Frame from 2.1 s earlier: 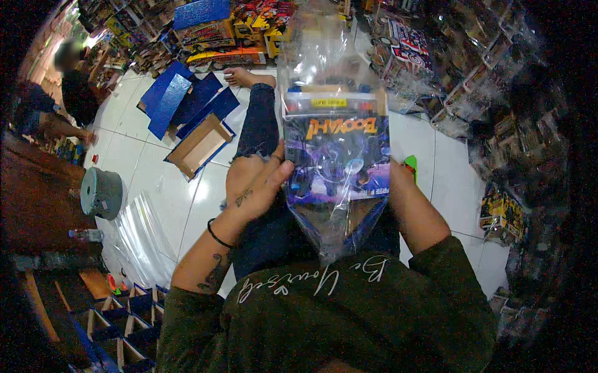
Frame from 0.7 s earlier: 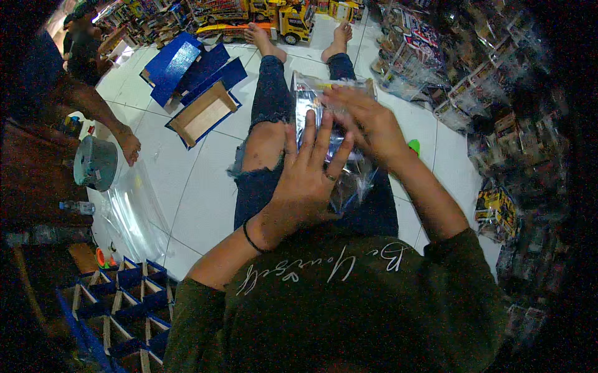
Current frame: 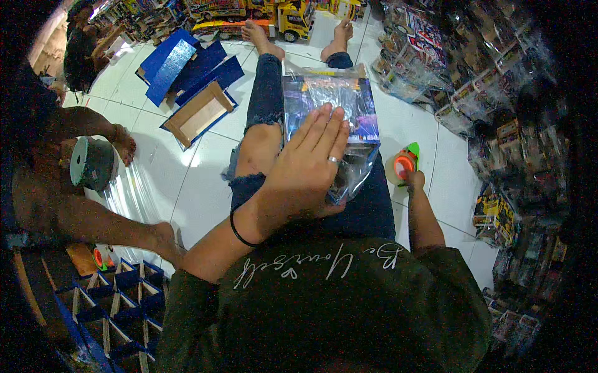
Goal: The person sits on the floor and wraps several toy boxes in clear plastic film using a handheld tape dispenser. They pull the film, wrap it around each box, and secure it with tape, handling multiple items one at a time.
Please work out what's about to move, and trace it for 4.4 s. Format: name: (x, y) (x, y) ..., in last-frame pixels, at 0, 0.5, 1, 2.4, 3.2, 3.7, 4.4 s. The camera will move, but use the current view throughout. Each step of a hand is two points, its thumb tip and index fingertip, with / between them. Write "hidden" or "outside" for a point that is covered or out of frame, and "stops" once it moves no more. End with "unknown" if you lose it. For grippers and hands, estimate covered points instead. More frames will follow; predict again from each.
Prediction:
toy truck wrapped in clear plastic: (332, 126) (330, 135) (333, 145) (328, 91) (323, 110) (331, 117) (330, 124)
green and orange tape dispenser: (406, 164) (313, 61) (300, 87) (403, 152) (403, 152) hidden hidden
left hand: (340, 192)/(348, 122) (340, 195)/(341, 127) (340, 200)/(340, 137) (342, 63)/(298, 56) (300, 102)/(273, 56) (321, 178)/(313, 85) (321, 181)/(319, 90)
right hand: (403, 167)/(409, 173) (357, 64)/(306, 26) (343, 89)/(290, 80) (387, 88)/(359, 70) (348, 4)/outside (336, 164)/(334, 104) (340, 141)/(342, 101)

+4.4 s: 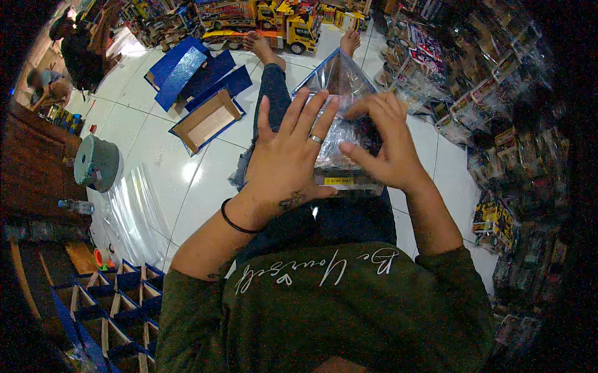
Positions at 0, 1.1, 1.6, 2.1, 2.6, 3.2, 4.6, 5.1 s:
toy truck wrapped in clear plastic: (340, 131) (337, 132) (342, 163) (341, 157) (338, 142) (338, 137) (269, 156) (265, 160)
green and orange tape dispenser: hidden (409, 153) (274, 118) (296, 111) (435, 156) (394, 164) stops
left hand: (330, 185)/(331, 100) (341, 177)/(349, 136) (341, 180)/(349, 141) (339, 176)/(349, 141) (326, 186)/(341, 151) (292, 120)/(292, 109) (270, 182)/(245, 151) (243, 171)/(234, 173)
right hand: (349, 147)/(351, 110) (414, 151)/(409, 151) (292, 124)/(268, 96) (333, 106)/(277, 100) (446, 176)/(426, 152) (404, 143)/(408, 131) (273, 136)/(255, 112) (277, 117)/(276, 111)

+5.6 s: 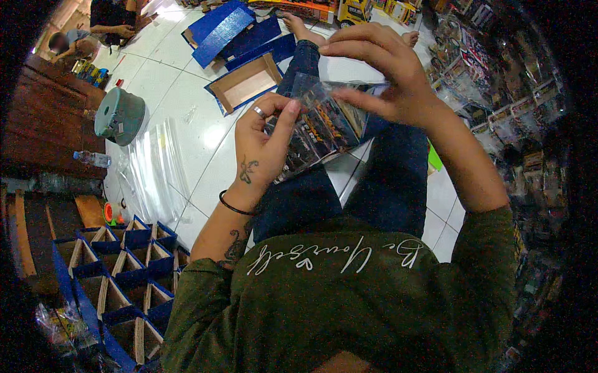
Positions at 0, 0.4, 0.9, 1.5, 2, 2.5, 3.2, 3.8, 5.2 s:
left hand: (295, 105)/(296, 112) (306, 98)/(300, 95) (309, 102)/(302, 92) (309, 105)/(302, 99) (307, 97)/(309, 96) (307, 110)/(303, 103) (303, 105)/(298, 103) (306, 118)/(301, 109) (310, 118)/(306, 112)
right hand: (337, 87)/(321, 64) (322, 96)/(322, 82) (326, 96)/(324, 84) (327, 98)/(323, 87) (329, 97)/(319, 81) (350, 86)/(346, 71) (324, 104)/(318, 96) (350, 93)/(347, 77) (363, 91)/(356, 76)

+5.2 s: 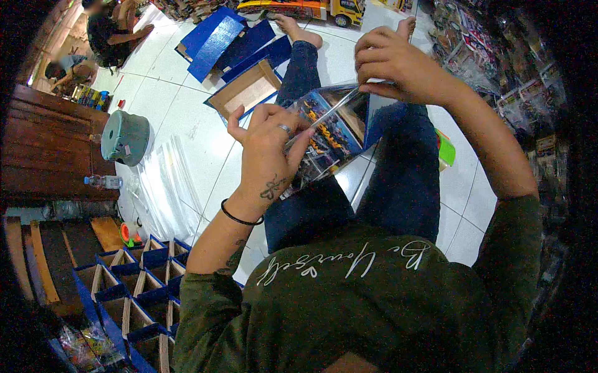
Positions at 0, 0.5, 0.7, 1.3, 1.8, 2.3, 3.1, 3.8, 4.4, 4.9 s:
toy truck wrapped in clear plastic: (329, 132) (319, 139) (332, 137) (341, 136) (337, 137) (326, 129) (343, 123) (338, 130) (342, 137) (335, 120)
green and orange tape dispenser: (446, 150) (446, 150) (446, 150) (446, 150) (446, 150) (446, 150) (446, 150) (458, 128) (297, 109) (371, 187)
left hand: (309, 133)/(304, 127) (287, 156)/(276, 140) (318, 135)/(313, 121) (313, 133)/(309, 126) (307, 145)/(302, 141) (290, 157)/(287, 152) (320, 181)/(303, 147) (337, 179)/(326, 142) (334, 180)/(326, 148) (330, 176)/(323, 141)
right hand: (363, 97)/(353, 81) (339, 127)/(330, 118) (336, 128)/(327, 116) (337, 122)/(329, 116) (340, 125)/(336, 111) (320, 170)/(298, 154) (329, 165)/(314, 148) (470, 121)/(473, 120) (257, 101)/(266, 85) (383, 203)/(382, 166)

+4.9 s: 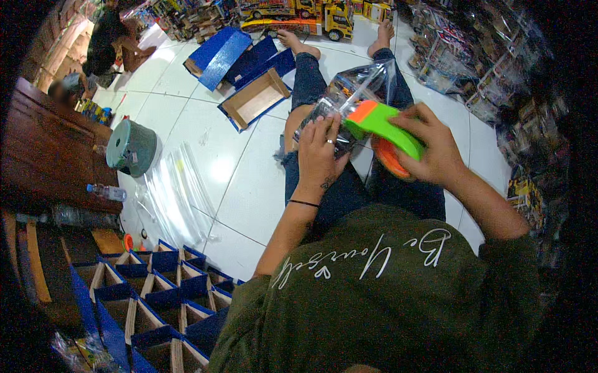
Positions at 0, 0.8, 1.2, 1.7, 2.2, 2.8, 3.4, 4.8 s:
toy truck wrapped in clear plastic: (346, 103) (356, 122) (355, 118) (352, 119) (358, 118) (347, 103) (410, 121) (410, 121)
green and orange tape dispenser: (388, 138) (400, 170) (405, 173) (331, 39) (291, 28) (255, 57) (228, 106) (462, 148)
left hand: (346, 154)/(339, 118) (331, 173)/(290, 127) (343, 176)/(298, 129) (337, 172)/(301, 129) (317, 146)/(288, 116) (284, 93)/(282, 96) (217, 160)/(209, 160) (464, 125)/(460, 85)
right hand: (400, 153)/(393, 120) (409, 182)/(405, 155) (416, 186)/(412, 157) (329, 26)/outside (259, 9)/outside (252, 75)/(239, 55) (211, 125)/(211, 85) (451, 167)/(440, 150)

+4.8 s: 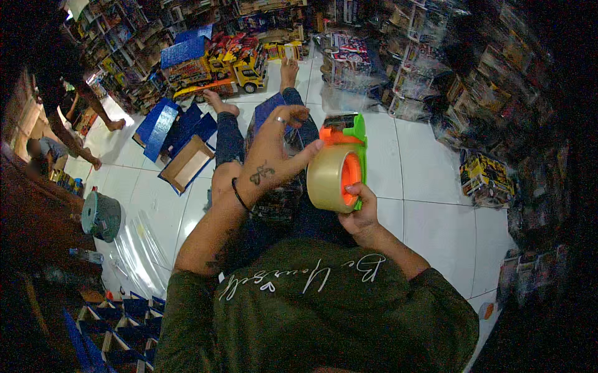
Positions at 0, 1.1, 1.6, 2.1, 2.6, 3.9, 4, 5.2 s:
green and orange tape dispenser: (338, 166) (354, 185) (354, 187) (356, 195) (355, 188) (350, 161) (351, 161) (355, 194)
left hand: (317, 146)/(305, 109) (304, 158)/(312, 141) (258, 83)/(281, 100) (252, 91)/(254, 81) (348, 228)/(346, 163) (333, 191)/(345, 128) (325, 173)/(327, 125) (292, 100)/(291, 105)
right hand: (345, 186)/(332, 173) (364, 194)/(337, 188) (368, 200)/(349, 195) (364, 214)/(350, 214) (363, 202)/(347, 200) (356, 178)/(343, 164) (357, 177)/(344, 164) (361, 212)/(341, 214)

